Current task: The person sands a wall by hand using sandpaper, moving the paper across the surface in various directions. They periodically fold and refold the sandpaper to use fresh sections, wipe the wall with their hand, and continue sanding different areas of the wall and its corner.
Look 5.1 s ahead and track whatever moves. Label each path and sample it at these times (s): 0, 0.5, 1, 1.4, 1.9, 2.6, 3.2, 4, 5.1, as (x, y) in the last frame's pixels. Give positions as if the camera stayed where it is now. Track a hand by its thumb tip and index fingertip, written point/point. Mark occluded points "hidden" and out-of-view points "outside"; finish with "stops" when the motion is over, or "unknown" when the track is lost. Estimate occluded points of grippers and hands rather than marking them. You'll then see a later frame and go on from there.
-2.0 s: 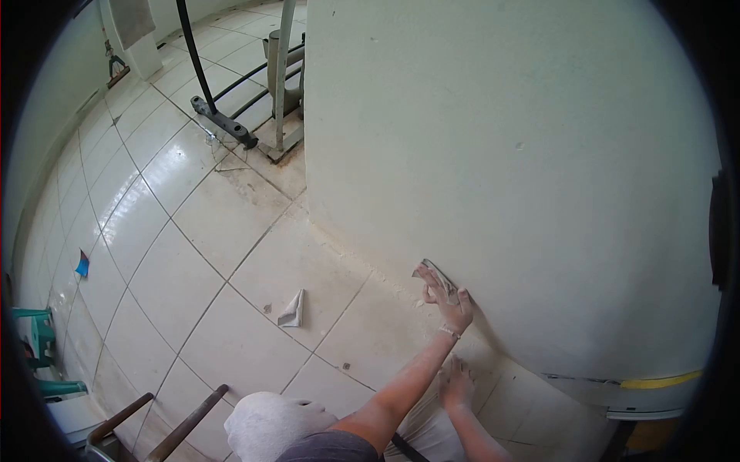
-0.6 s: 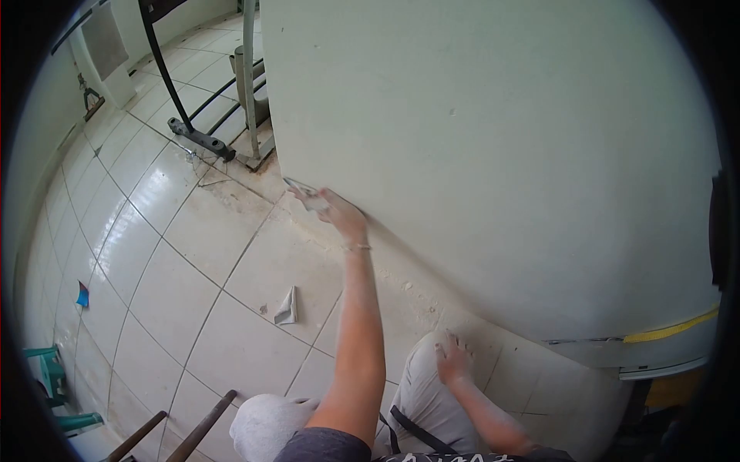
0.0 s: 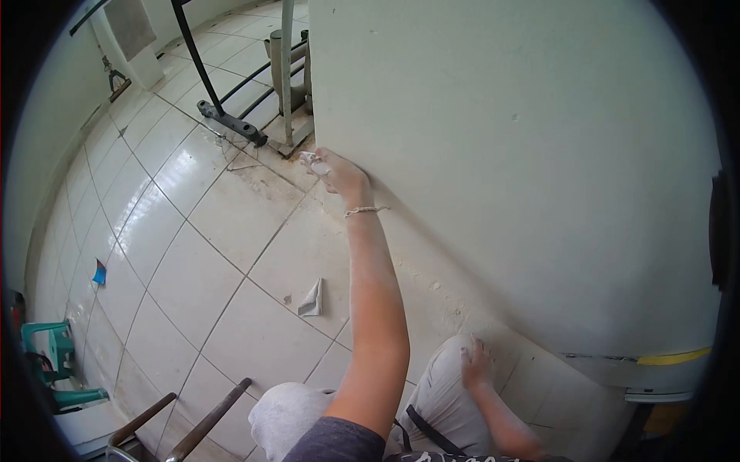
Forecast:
dusty blue-grey sandpaper sheet: (314, 164) (363, 220) (328, 175) (328, 213) (322, 200) (310, 192) (314, 191) (306, 189) (312, 201)
left hand: (316, 153)/(304, 163) (375, 219)/(365, 221) (338, 179)/(325, 166) (329, 200)/(334, 199) (314, 197)/(321, 193) (319, 195)/(320, 189) (324, 195)/(308, 194) (320, 191)/(300, 192) (320, 198)/(303, 212)

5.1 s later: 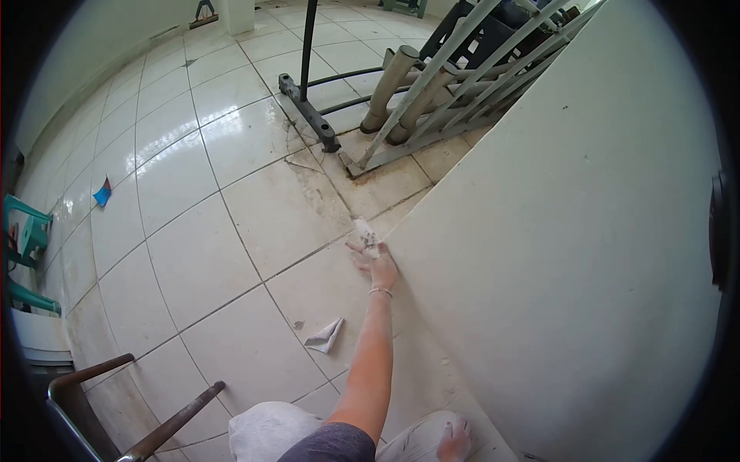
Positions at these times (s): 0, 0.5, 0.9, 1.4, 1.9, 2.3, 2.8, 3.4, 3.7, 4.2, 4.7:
dusty blue-grey sandpaper sheet: (365, 238) (368, 233) (371, 215) (370, 232) (382, 270) (391, 257) (451, 337) (435, 313) (435, 309) (387, 278) (387, 278)
left hand: (378, 240)/(349, 243) (385, 229)/(360, 229) (384, 221)/(359, 221) (392, 227)/(371, 222) (396, 279)/(383, 276) (405, 260)/(387, 249) (462, 344)/(441, 327) (449, 321)/(421, 302) (443, 310)/(415, 290) (432, 328)/(426, 308) (388, 261)/(382, 260)
right hand: (444, 425)/(461, 418) (447, 423)/(458, 414) (446, 425)/(459, 416) (447, 425)/(461, 417) (448, 425)/(460, 416) (448, 426)/(460, 416) (449, 428)/(463, 418) (448, 427)/(463, 416) (449, 429)/(463, 419) (453, 428)/(465, 418) (435, 402)/(444, 396)

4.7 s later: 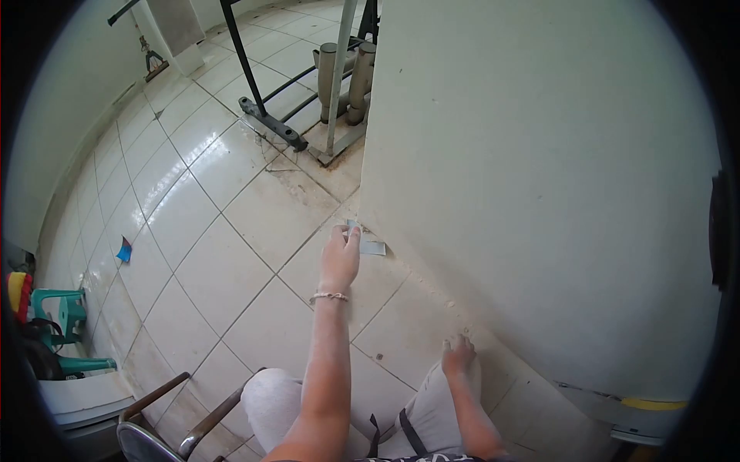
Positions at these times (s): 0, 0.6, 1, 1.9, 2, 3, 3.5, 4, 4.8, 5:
dusty blue-grey sandpaper sheet: (365, 241) (358, 240) (346, 240) (304, 311) (333, 307) (405, 338) (459, 345) (483, 358) (476, 375) (570, 347)
left hand: (350, 225)/(351, 226) (325, 309)/(313, 284) (315, 302)/(307, 283) (325, 297)/(308, 277) (332, 288)/(319, 271) (439, 360)/(433, 333) (447, 391)/(446, 344) (442, 378)/(454, 325) (447, 419)/(458, 345) (460, 421)/(473, 363)
right hand: (445, 343)/(454, 335) (363, 268)/(376, 245) (353, 254)/(363, 235) (345, 308)/(321, 296) (362, 312)/(351, 298) (441, 314)/(410, 297) (480, 326)/(442, 304) (473, 359)/(448, 307) (475, 369)/(453, 307) (535, 343)/(558, 305)

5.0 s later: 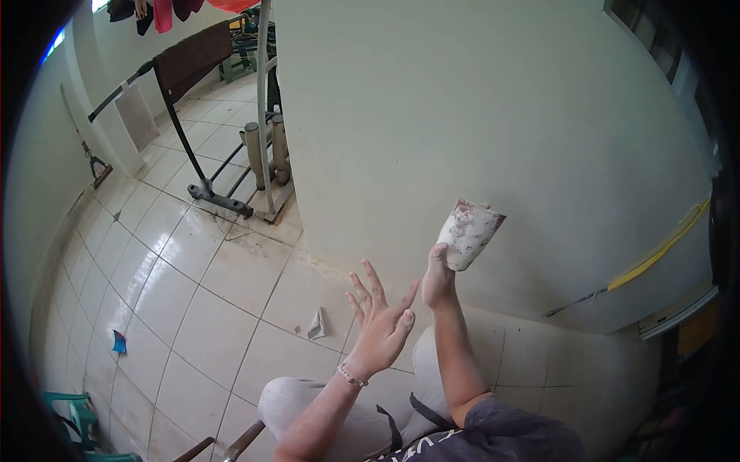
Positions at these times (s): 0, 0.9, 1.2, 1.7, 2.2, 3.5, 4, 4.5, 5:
dusty blue-grey sandpaper sheet: (469, 234) (463, 171) (483, 67) (524, 218) (294, 155) (496, 282) (341, 253) (474, 296) (345, 259)
left hand: (417, 314)/(407, 276) (381, 293)/(340, 259) (383, 296)/(346, 263) (383, 290)/(358, 269) (370, 277)/(348, 263) (316, 289)/(309, 290) (312, 319)/(308, 318) (306, 329)/(305, 328) (308, 339)/(298, 327)
right hand: (442, 245)/(456, 222) (464, 185)/(481, 149) (469, 83)/(500, 40) (527, 217)/(504, 207) (306, 164)/(282, 138) (505, 275)/(484, 272) (350, 248)/(326, 243) (483, 288)/(459, 289) (357, 255)/(333, 251)

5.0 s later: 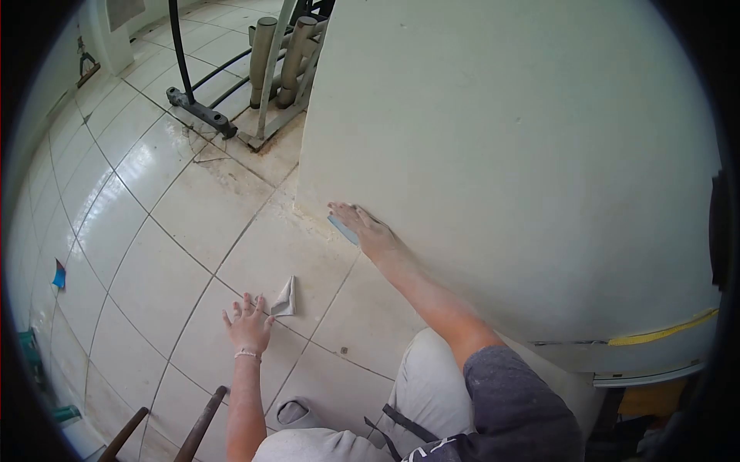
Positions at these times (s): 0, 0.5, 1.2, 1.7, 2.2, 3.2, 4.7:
dusty blue-grey sandpaper sheet: (345, 225) (419, 272) (456, 293) (355, 244) (377, 247) (298, 203) hidden
right hand: (362, 223)/(332, 210) (438, 271)/(410, 257) (472, 287)/(448, 275) (372, 241)/(343, 229) (390, 257)/(368, 235) (309, 206)/(294, 187) unknown

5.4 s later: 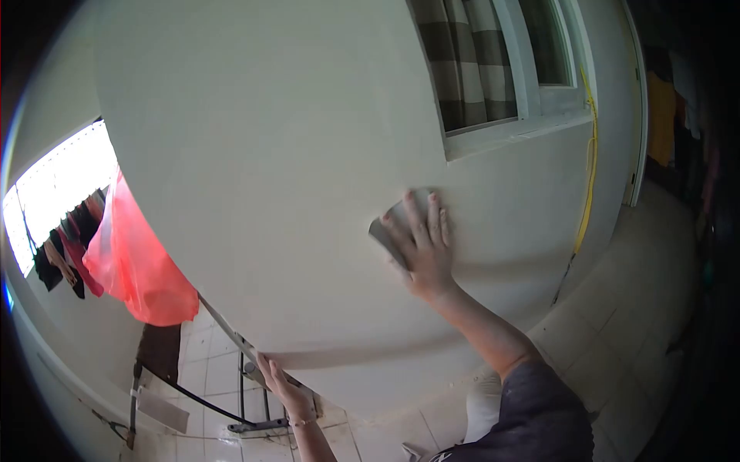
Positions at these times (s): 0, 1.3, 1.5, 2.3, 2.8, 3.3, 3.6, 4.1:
dusty blue-grey sandpaper sheet: (402, 228) (523, 222) (482, 267) (485, 324) (544, 189) (505, 322) (452, 336) (320, 288)
left hand: (268, 362)/(258, 349) (398, 252)/(355, 223) (399, 254)/(357, 224) (398, 254)/(352, 227) (385, 252)/(344, 226) (325, 339)/(286, 355) (323, 350)/(279, 366) (310, 412)/(306, 407)
right hand: (386, 254)/(380, 217) (510, 229)/(522, 208) (477, 276)/(481, 255) (481, 319)/(481, 302) (535, 203)/(539, 175) (509, 311)/(492, 319) (459, 318)/(440, 334) (343, 291)/(309, 278)

